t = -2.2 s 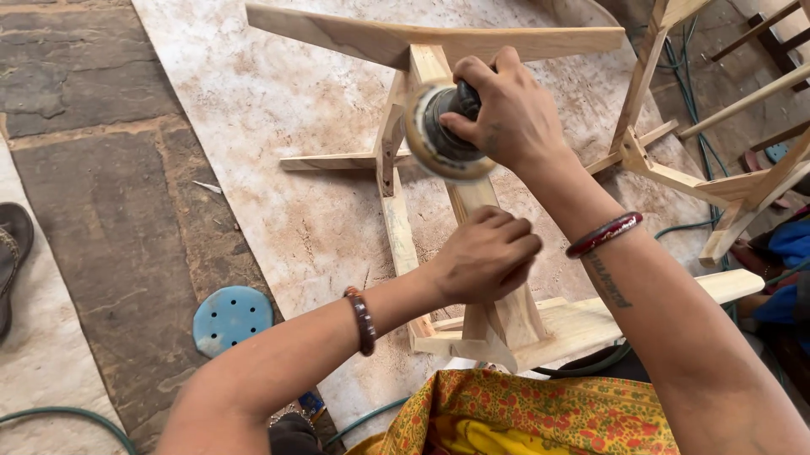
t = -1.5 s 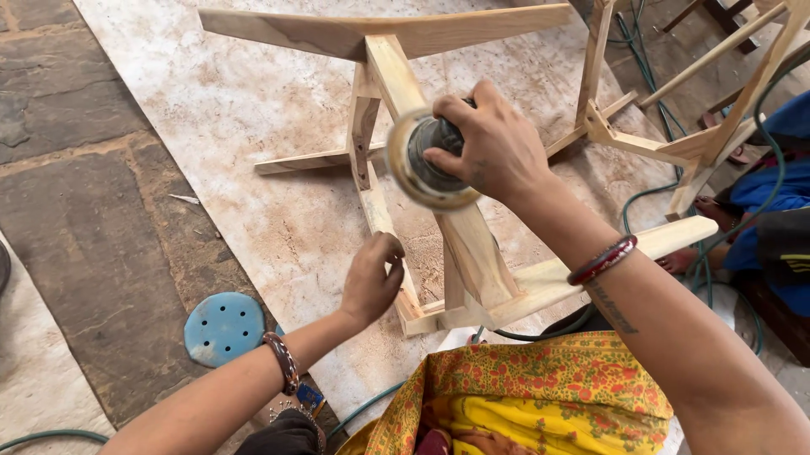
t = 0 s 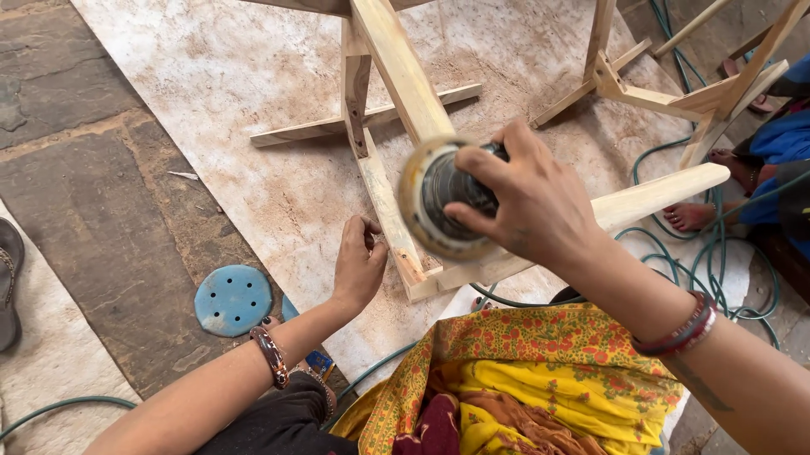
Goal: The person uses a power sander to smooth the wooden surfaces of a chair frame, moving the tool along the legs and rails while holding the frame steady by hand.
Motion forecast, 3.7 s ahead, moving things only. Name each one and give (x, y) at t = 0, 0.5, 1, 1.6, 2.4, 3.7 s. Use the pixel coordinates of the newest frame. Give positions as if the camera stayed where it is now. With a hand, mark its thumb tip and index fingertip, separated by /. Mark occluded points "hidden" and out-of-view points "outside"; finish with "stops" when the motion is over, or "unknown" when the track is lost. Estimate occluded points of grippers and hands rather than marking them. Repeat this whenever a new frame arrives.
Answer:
round power sander: (456, 196) (465, 183) (464, 176) (476, 175) (475, 182) (465, 181)
left hand: (380, 243)/(375, 236) (381, 244)/(377, 237) (379, 246)/(376, 238) (391, 260)/(386, 255) (398, 278)/(393, 276) (396, 281)/(390, 273)
right hand: (450, 214)/(459, 167) (463, 201)/(477, 151) (462, 194)/(476, 146) (469, 195)/(485, 145) (469, 200)/(486, 153) (462, 201)/(474, 155)

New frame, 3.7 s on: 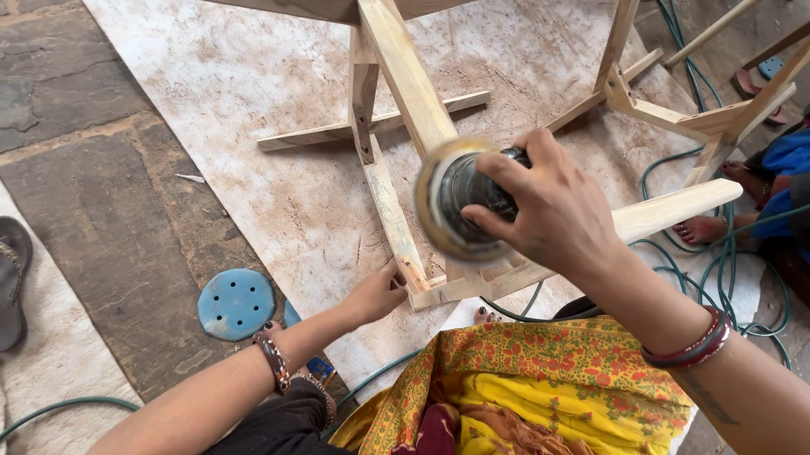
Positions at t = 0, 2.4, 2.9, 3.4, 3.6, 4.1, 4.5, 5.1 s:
round power sander: (473, 196) (769, 124) (787, 128) outside outside outside (416, 191) (334, 43)
wooden chair frame: (424, 139) (445, 116) (424, 125) (416, 161) (372, 119) (382, 105) (413, 216) (413, 216)
left hand: (407, 292)/(401, 283) (447, 141)/(413, 119) (416, 155)/(415, 138) (382, 172)/(411, 170) (321, 170)/(341, 166) (322, 158)/(325, 150) (501, 31)/outside unknown
right hand: (470, 216)/(482, 170) (794, 165)/(781, 145) unknown

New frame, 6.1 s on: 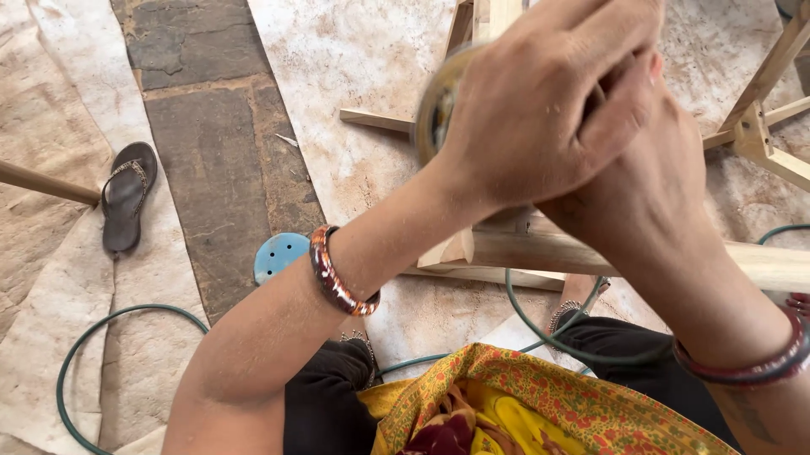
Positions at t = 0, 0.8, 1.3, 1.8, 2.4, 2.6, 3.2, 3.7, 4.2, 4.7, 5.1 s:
round power sander: (475, 126) (473, 106) (479, 114) (478, 124) (442, 123) (430, 94) (456, 56) (455, 81) (468, 121) (483, 109) (489, 77)
left hand: (642, 74)/(647, 38) (656, 36)/(664, 3) (673, 35)/(674, 1) (647, 34)/(646, 15) (531, 30)/(545, 30) outside outside outside (611, 32)/(612, 28) outside outside
right hand: (522, 133)/(551, 72) (522, 124)/(553, 67) (532, 123)/(564, 52) (525, 132)/(550, 68) (477, 122)/(493, 65) (465, 86)/(499, 22) (505, 47)/(533, 0) (507, 96)/(525, 30) (520, 137)/(543, 73) (524, 99)/(545, 49) (528, 65)/(550, 16)

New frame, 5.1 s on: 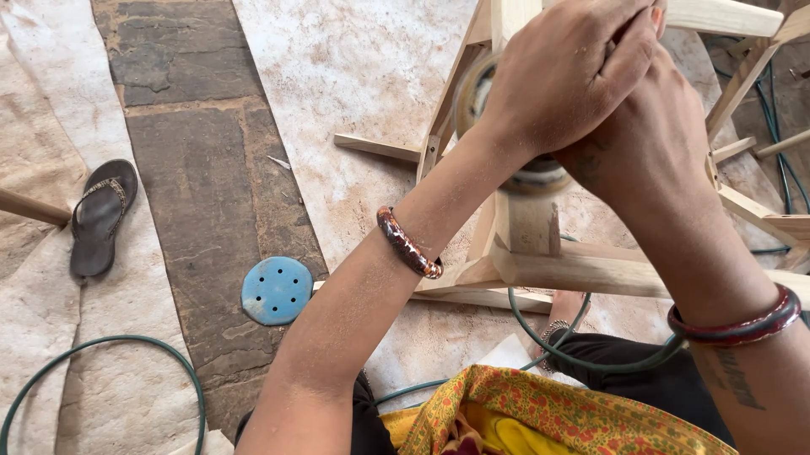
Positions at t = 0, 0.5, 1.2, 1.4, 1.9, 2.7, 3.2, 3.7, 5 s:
round power sander: (513, 120) (512, 92) (490, 38) (499, 38) outside outside outside outside outside
wooden chair frame: (526, 205) (526, 205) (526, 205) (526, 205) (503, 110) (505, 96) (502, 81) (505, 74) (507, 61)
left hand: (646, 25)/(646, 26) outside outside (595, 183)/(606, 184) (609, 287)/(578, 255) (614, 285)/(582, 253) (591, 260)/(588, 246) (591, 252)/(583, 243) (598, 260)/(557, 237)
right hand: (551, 112)/(575, 70) (542, 87)/(561, 34) (514, 20)/outside (496, 25)/outside outside outside outside outside outside

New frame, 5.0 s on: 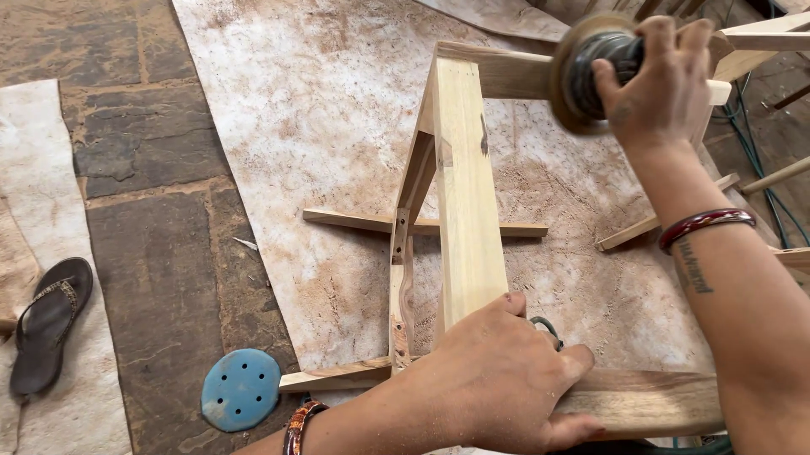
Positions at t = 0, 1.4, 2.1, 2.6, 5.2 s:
round power sander: (600, 73) (567, 94) (645, 87) (721, 102) hidden
wooden chair frame: (468, 209) (462, 216) (474, 206) (479, 210) (476, 224)
left hand: (593, 431)/(546, 378) (578, 417)/(540, 370) (587, 423)/(559, 352) (603, 438)/(566, 373) (580, 424)/(568, 401)
right hand: (604, 69)/(645, 42) (553, 109)/(596, 68) (640, 93)/(702, 40) (731, 89)/(791, 71) unknown

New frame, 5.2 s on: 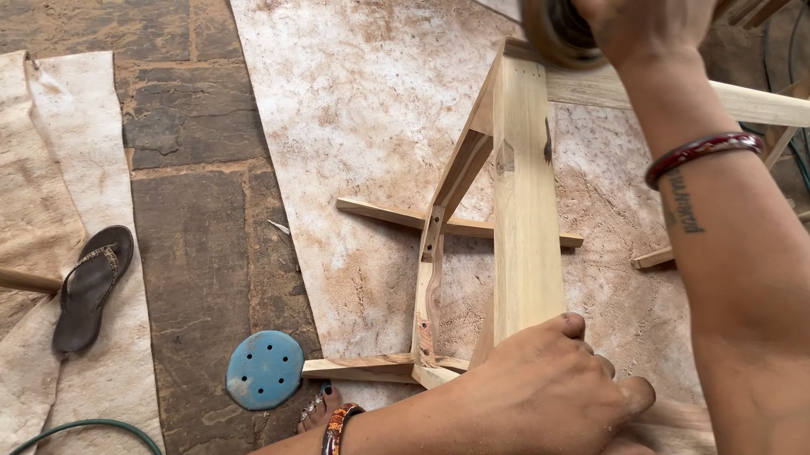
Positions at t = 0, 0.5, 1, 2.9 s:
round power sander: hidden (755, 98) (684, 73) (536, 33)
wooden chair frame: (525, 215) (511, 212) (509, 205) (528, 220)
left hand: (620, 428)/(607, 405) outside/(580, 398) (631, 445)/(581, 383) (629, 453)/(609, 417)

